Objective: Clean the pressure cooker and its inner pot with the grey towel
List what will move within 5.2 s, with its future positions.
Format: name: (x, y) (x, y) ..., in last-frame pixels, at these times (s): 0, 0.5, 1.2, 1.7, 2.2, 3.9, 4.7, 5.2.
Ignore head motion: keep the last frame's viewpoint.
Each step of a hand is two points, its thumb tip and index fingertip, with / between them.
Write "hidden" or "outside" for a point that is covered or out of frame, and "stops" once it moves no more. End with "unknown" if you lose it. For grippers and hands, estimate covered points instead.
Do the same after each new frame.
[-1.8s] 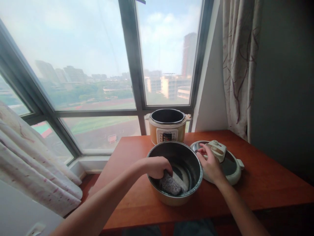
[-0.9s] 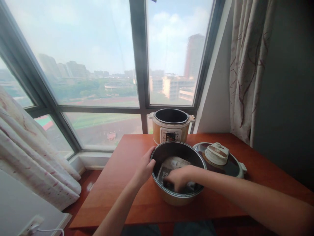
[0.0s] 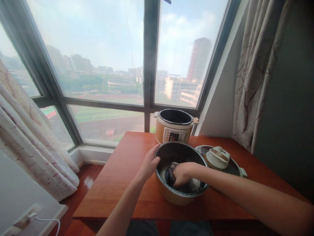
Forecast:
grey towel: (174, 175) (173, 178) (183, 182) (168, 162) (184, 166) (240, 143) (186, 138) (196, 157)
gold inner pot with dark lining: (181, 173) (181, 174) (181, 174) (183, 175) (181, 171) (184, 167) stops
left hand: (158, 159)/(162, 145) (159, 153)/(162, 145) (160, 152)/(163, 147) (160, 153)/(164, 146) (159, 152)/(162, 148) (182, 167)/(176, 179) (178, 160)/(176, 169) (182, 162)/(180, 157)

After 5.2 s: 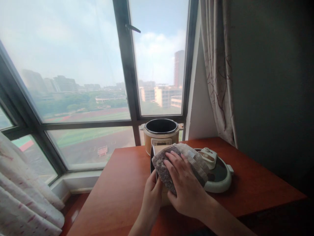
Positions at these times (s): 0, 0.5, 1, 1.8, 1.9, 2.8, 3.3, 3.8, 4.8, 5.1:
grey towel: (178, 165) (170, 155) (170, 148) (178, 159) (174, 152) (173, 156) (176, 162) (168, 147) (178, 163) (178, 156)
gold inner pot with dark lining: (169, 177) (171, 181) (170, 176) (167, 175) (167, 175) (167, 178) (167, 175) (165, 173) stops
left hand: (165, 173)/(166, 168) (165, 195)/(168, 201) (169, 184)/(173, 183) (168, 171)/(171, 170) (167, 171)/(170, 170) (160, 172)/(165, 170) (159, 165)/(165, 162) (162, 185)/(165, 188) (168, 182)/(172, 180) (169, 193)/(172, 188)
right hand: (173, 190)/(162, 165) (160, 150)/(158, 148) (162, 155)/(157, 148) (173, 174)/(166, 154) (170, 163)/(162, 148) (168, 172)/(160, 157) (170, 182)/(161, 162) (158, 150)/(153, 145) (171, 181)/(167, 159) (170, 156)/(164, 148)

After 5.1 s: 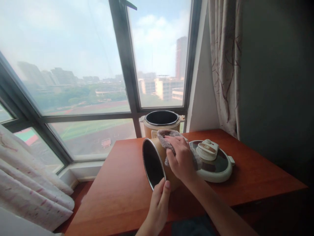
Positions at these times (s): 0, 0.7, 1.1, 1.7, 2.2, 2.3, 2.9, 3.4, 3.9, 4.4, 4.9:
grey towel: (178, 147) (162, 144) (166, 148) (173, 154) (159, 138) (158, 139) (159, 140) (173, 166) (167, 143) (168, 153) (175, 168)
gold inner pot with dark lining: (163, 165) (165, 168) (165, 168) (164, 168) (165, 170) (166, 170) (165, 172) (162, 170) (166, 167) (162, 166) (164, 168)
left hand: (169, 183)/(172, 178) (165, 185)/(169, 184) (162, 175)/(168, 172) (162, 172)/(169, 167) (161, 177)/(168, 178) (160, 176)/(167, 177) (162, 179)/(168, 183) (160, 166)/(165, 163) (160, 170)/(164, 165) (160, 174)/(164, 170) (159, 169)/(166, 164)
right hand: (169, 148)/(163, 139) (159, 149)/(154, 137) (164, 160)/(161, 149) (169, 174)/(169, 149) (159, 145)/(156, 138) (156, 146)/(157, 140) (154, 144)/(154, 144) (179, 190)/(169, 177) (166, 155)/(158, 141) (169, 176)/(161, 160) (173, 190)/(166, 169)

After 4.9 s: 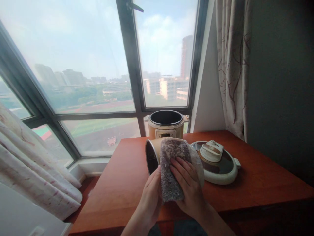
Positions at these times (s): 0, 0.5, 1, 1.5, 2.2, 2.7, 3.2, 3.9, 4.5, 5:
grey towel: (178, 167) (166, 141) (176, 176) (179, 157) (170, 146) (179, 187) (168, 143) (166, 142) (178, 176) (167, 144)
gold inner pot with dark lining: (167, 167) (162, 164) (161, 163) (168, 169) (164, 165) (164, 163) (170, 168) (167, 166) (165, 163) (164, 164)
left hand: (163, 167)/(169, 163) (170, 188)/(170, 175) (164, 175)/(169, 174) (164, 165)/(171, 166) (170, 180)/(173, 182) (164, 172)/(167, 179) (161, 165)/(165, 173) unknown
right hand: (175, 188)/(169, 167) (162, 148)/(156, 136) (177, 202)/(171, 179) (173, 178)/(170, 156) (167, 164)/(160, 147) (178, 213)/(170, 191) (165, 148)/(159, 138) (161, 152)/(155, 139) (177, 201)/(169, 182) (160, 154)/(154, 140)

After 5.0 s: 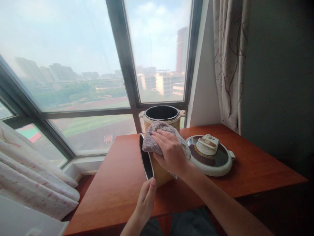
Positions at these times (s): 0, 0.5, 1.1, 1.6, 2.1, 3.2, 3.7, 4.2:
grey towel: (163, 140) (171, 174) (164, 149) (164, 153) (175, 182) (160, 171) (167, 143) (181, 176)
gold inner pot with dark lining: (160, 160) (161, 159) (161, 161) (160, 161) (159, 164) (139, 167) (147, 167) (156, 168)
left hand: (155, 181)/(156, 190) (149, 162)/(159, 162) (149, 175)/(154, 180) (149, 168)/(156, 170) (141, 158)/(149, 157) (122, 169)/(123, 162) (126, 173)/(129, 165) (156, 189)/(151, 201)
right hand: (156, 151)/(149, 137) (166, 201)/(157, 185) (160, 167)/(151, 151) (159, 173)/(152, 156) (170, 205)/(168, 185) (155, 200)/(151, 169) (164, 145)/(163, 132) (181, 162)/(171, 162)

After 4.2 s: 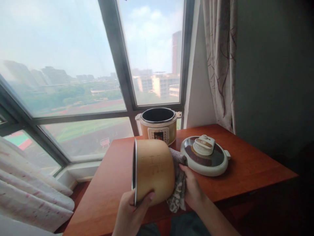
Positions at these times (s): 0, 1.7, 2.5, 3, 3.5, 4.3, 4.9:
grey towel: (179, 178) hidden (152, 161) (173, 186) (173, 186) (171, 188) (164, 190)
gold inner pot with dark lining: (154, 172) (159, 167) (159, 167) (160, 169) (159, 170) (163, 170) (164, 169)
left hand: (154, 193)/(149, 206) (174, 197)/(169, 184) (144, 166)/(149, 159) (174, 197)/(181, 178) (183, 199)/(178, 175) (178, 201)/(174, 190) (163, 207)/(165, 186)

